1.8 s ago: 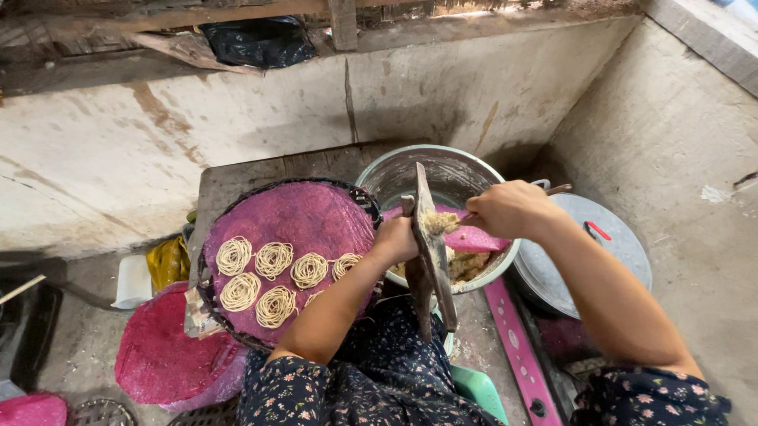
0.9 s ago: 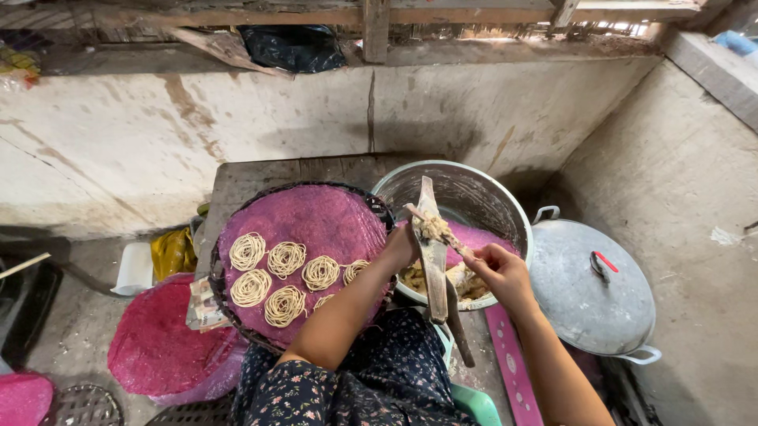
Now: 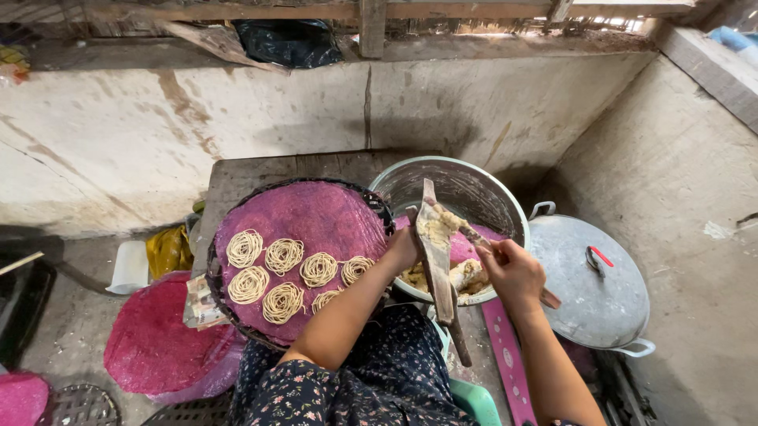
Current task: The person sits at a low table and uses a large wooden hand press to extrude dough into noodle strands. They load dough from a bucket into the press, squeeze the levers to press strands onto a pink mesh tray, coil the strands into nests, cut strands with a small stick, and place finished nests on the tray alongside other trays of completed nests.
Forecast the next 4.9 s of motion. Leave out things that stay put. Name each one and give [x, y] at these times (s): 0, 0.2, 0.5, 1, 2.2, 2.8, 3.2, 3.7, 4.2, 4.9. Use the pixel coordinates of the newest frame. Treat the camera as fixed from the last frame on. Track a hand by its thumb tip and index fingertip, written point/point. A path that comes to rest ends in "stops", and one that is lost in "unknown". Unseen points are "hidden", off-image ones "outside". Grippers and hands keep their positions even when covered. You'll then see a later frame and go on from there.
wooden press half with metal dough cylinder: [434, 234] [423, 228] [420, 231] [393, 213] [358, 193] [353, 198] [413, 252] [435, 268] [408, 246] [243, 237]
wooden press half with white plunger: [455, 317] [438, 297] [440, 300] [425, 278] [429, 260] [433, 237] [448, 189] [439, 185] [437, 189] [364, 278]
wooden-handled dough spatula: [488, 248] [475, 258] [487, 248] [504, 252] [466, 267] [479, 266] [466, 251] [449, 235] [473, 237] [485, 295]
left hand: [430, 233]/[429, 232] [419, 225]/[419, 225] [423, 230]/[427, 230] [417, 214]/[422, 211] [374, 209]/[382, 194] [391, 209]/[390, 187] [423, 241]/[421, 221] [437, 247]/[435, 238] [404, 238]/[401, 212] [296, 253]/[289, 217]
right hand: [480, 253]/[490, 255] [472, 262]/[484, 261] [483, 255]/[494, 256] [509, 265]/[514, 265] [476, 279]/[478, 277] [492, 280]/[494, 279] [477, 269]/[476, 271] [469, 264]/[468, 264] [483, 256]/[485, 257] [451, 268]/[384, 284]

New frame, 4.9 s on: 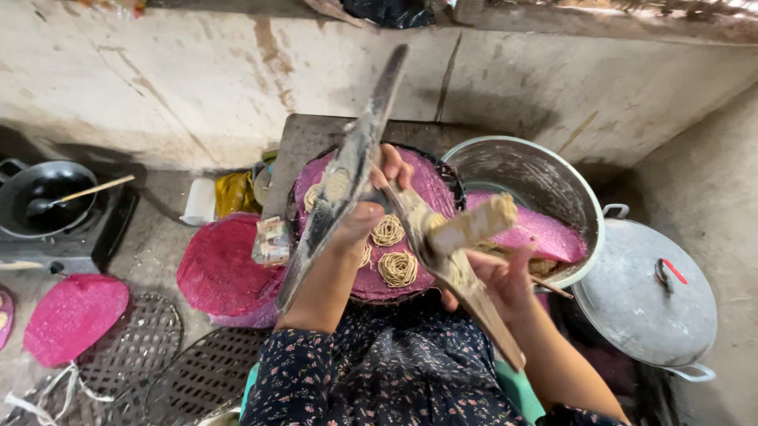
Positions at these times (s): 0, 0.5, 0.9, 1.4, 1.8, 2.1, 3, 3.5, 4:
wooden press half with metal dough cylinder: [339, 186] [374, 252] [376, 252] [271, 254] [267, 356] [276, 365] [294, 352] [335, 262] [436, 284]
wooden press half with white plunger: [441, 246] [469, 234] [411, 238] [329, 282] [181, 340] [194, 343] [226, 323] [365, 249] [496, 262]
round woven tray with pink mesh and noodle nests: [377, 222] [377, 222] [377, 222] [377, 222] [391, 228] [396, 214] [391, 217] [372, 217] [372, 217]
left hand: [384, 210]/[384, 174] [386, 265]/[389, 234] [388, 263]/[387, 246] [335, 297]/[328, 263] [215, 320]/[215, 283] [226, 322]/[225, 286] [259, 305]/[252, 266] [359, 276]/[350, 241] [383, 216]/[432, 125]
right hand: [529, 252]/[452, 257] [473, 262]/[463, 223] [417, 293]/[429, 235] [465, 227]/[476, 199] [483, 248]/[478, 253] [473, 272]/[469, 271] [469, 276]/[461, 281] [472, 312]/[436, 314] [560, 328]/[476, 322]

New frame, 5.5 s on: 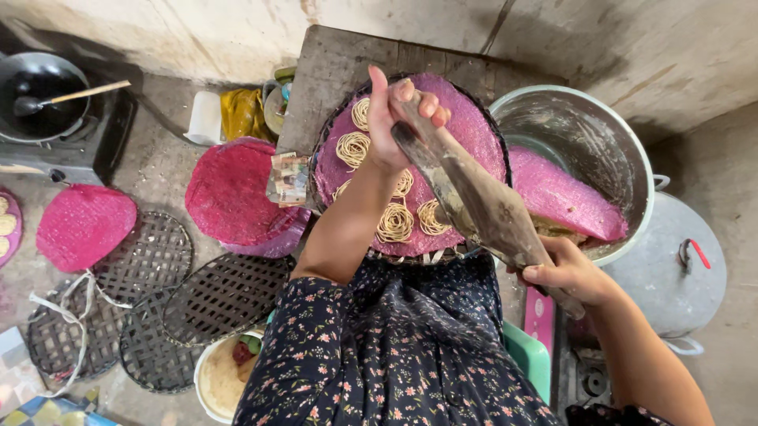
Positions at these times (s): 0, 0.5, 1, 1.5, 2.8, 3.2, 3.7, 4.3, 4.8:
wooden press half with metal dough cylinder: [448, 195] [460, 214] [477, 190] [456, 174] [445, 186] [480, 216] [495, 181] [495, 183] [481, 178]
wooden press half with white plunger: [488, 207] [505, 230] [519, 210] [497, 169] [487, 193] [514, 205] [524, 176] [529, 186] [511, 177]
left hand: [373, 70]/[403, 101] [456, 181]/[462, 192] [454, 200]/[443, 202] [375, 24]/[439, 8] [344, 39]/[408, 17] [455, 127]/[482, 157] [463, 158]/[449, 165] [438, 46]/[487, 36] [410, 40]/[459, 28]
right hand: [533, 276]/[516, 254] [535, 299]/[520, 262] [540, 281]/[526, 258] [526, 225]/[501, 226] [527, 258]/[518, 239] [564, 280]/[544, 255] [547, 238]/[539, 215] [557, 226]/[540, 238] [550, 231]/[540, 228]

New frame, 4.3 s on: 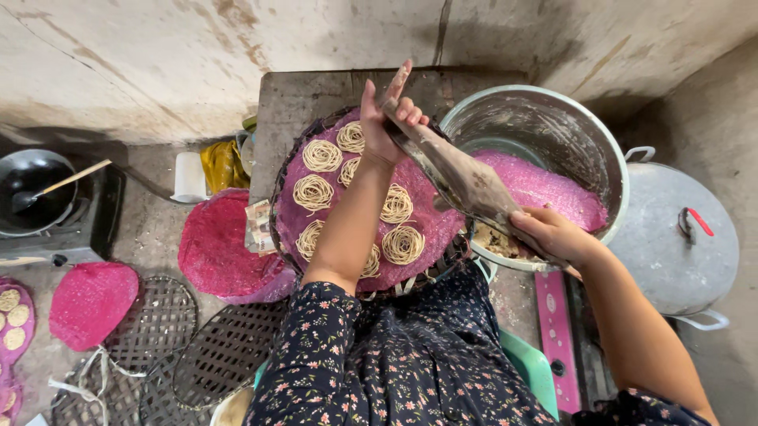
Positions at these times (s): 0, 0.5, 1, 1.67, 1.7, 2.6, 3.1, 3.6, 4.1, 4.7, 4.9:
wooden press half with metal dough cylinder: [445, 187] [427, 186] [414, 205] [434, 260] [432, 260] [422, 270] [179, 410] outside outside outside outside
wooden press half with white plunger: [476, 183] [454, 180] [439, 198] [449, 245] [450, 245] [453, 265] [154, 374] outside outside outside outside
round woven tray with pink mesh and noodle nests: [373, 201] [373, 201] [373, 201] [373, 201] [373, 201] [373, 201] [292, 268] [250, 292] [250, 292] [85, 424] [85, 424]
left hand: [363, 78]/[407, 59] [336, 79]/[377, 59] [305, 88]/[349, 60] [416, 195]/[434, 196] [418, 202]/[437, 205] [385, 271]/[375, 219] [167, 339]/[169, 318] outside/[47, 382] [96, 420]/[48, 374] outside/[89, 411] outside
right hand: [512, 215]/[502, 229] [499, 222]/[494, 220] [481, 242]/[477, 221] [485, 294]/[480, 275] [484, 294]/[479, 277] [471, 325]/[462, 310] [402, 273]/[404, 264] [337, 358]/[336, 354] [374, 307]/[376, 315] outside outside/[236, 410]

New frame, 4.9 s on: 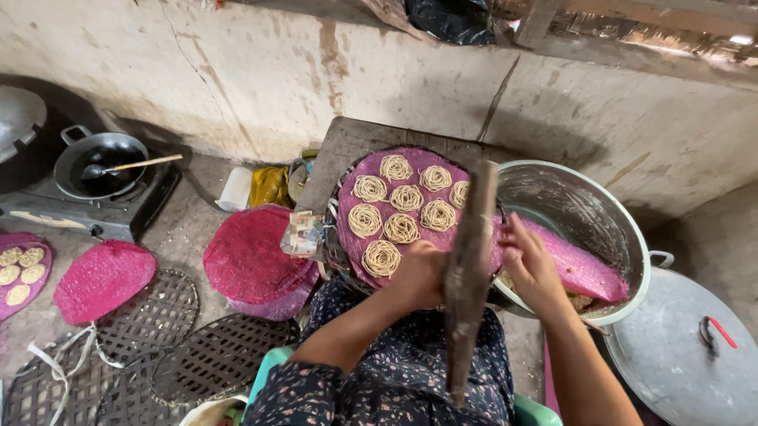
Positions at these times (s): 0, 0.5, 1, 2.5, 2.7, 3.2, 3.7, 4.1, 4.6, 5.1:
wooden press half with metal dough cylinder: [455, 284] [501, 301] [469, 265] [411, 282] [409, 289] [423, 289] [424, 289] [411, 286] [407, 284] [397, 277]
wooden press half with white plunger: [471, 272] [541, 317] [679, 248] [474, 311] [476, 319] [486, 314] [487, 313] [477, 314] [477, 314] [469, 309]
wooden-handled dough spatula: [579, 316] [579, 316] [579, 316] [609, 357] [587, 351] [567, 359] [577, 361] [538, 356] [539, 329] [521, 337]
left hand: [458, 289]/[449, 274] [488, 303]/[484, 295] [481, 279]/[489, 250] [437, 303]/[445, 275] [436, 308]/[446, 281] [447, 303]/[459, 281] [448, 308]/[459, 279] [440, 310]/[452, 280] [438, 302]/[448, 273] [431, 294]/[439, 266]
right hand: [498, 258]/[501, 233] [533, 283]/[551, 247] outside/[754, 278] [601, 337]/[605, 348] [577, 337]/[588, 347] [560, 343]/[560, 350] [568, 337]/[573, 346] [528, 334]/[535, 341] [535, 324]/[538, 331] [516, 322]/[507, 318]

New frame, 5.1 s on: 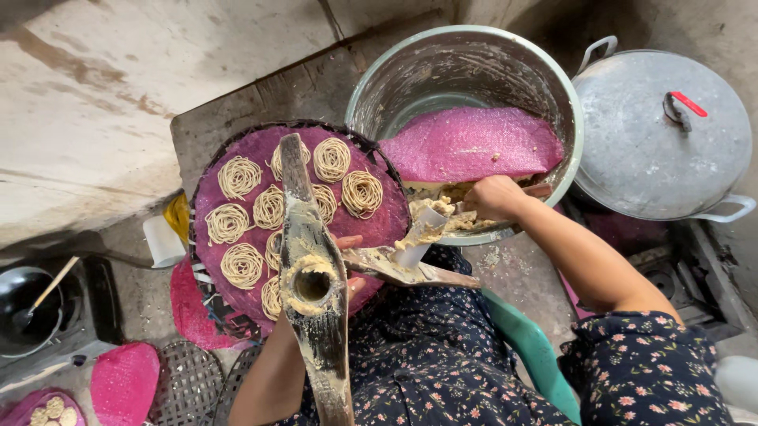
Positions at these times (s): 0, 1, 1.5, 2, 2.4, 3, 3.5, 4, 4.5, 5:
wooden press half with metal dough cylinder: [313, 284] [448, 160] [441, 171] [432, 163] [426, 164] [421, 154] [413, 149] [372, 154] [252, 243] [274, 296]
wooden press half with white plunger: [405, 264] [479, 221] [477, 205] [471, 186] [463, 186] [470, 215] [465, 215] [435, 206] [392, 281] [407, 212]
wooden-handled dough spatula: [497, 204] [559, 137] [504, 133] [572, 116] [544, 138] [508, 191] [492, 189] [519, 171] [461, 264] [461, 264]
left hand: [359, 274]/[351, 239] [446, 175]/[443, 173] [437, 174]/[431, 171] [430, 168]/[424, 161] [427, 166]/[417, 162] [431, 160]/[423, 143] [422, 155]/[416, 145] [385, 148]/[389, 140] [310, 254]/[283, 198] [318, 308]/[291, 228]
right hand: [478, 208]/[469, 207] [592, 139]/[573, 122] [473, 160]/[470, 145] [539, 120]/[540, 119] [514, 154]/[515, 142] [512, 186]/[528, 183] [502, 181]/[513, 171] [532, 179]/[545, 168] [458, 250]/[376, 281] [429, 220]/[390, 198]

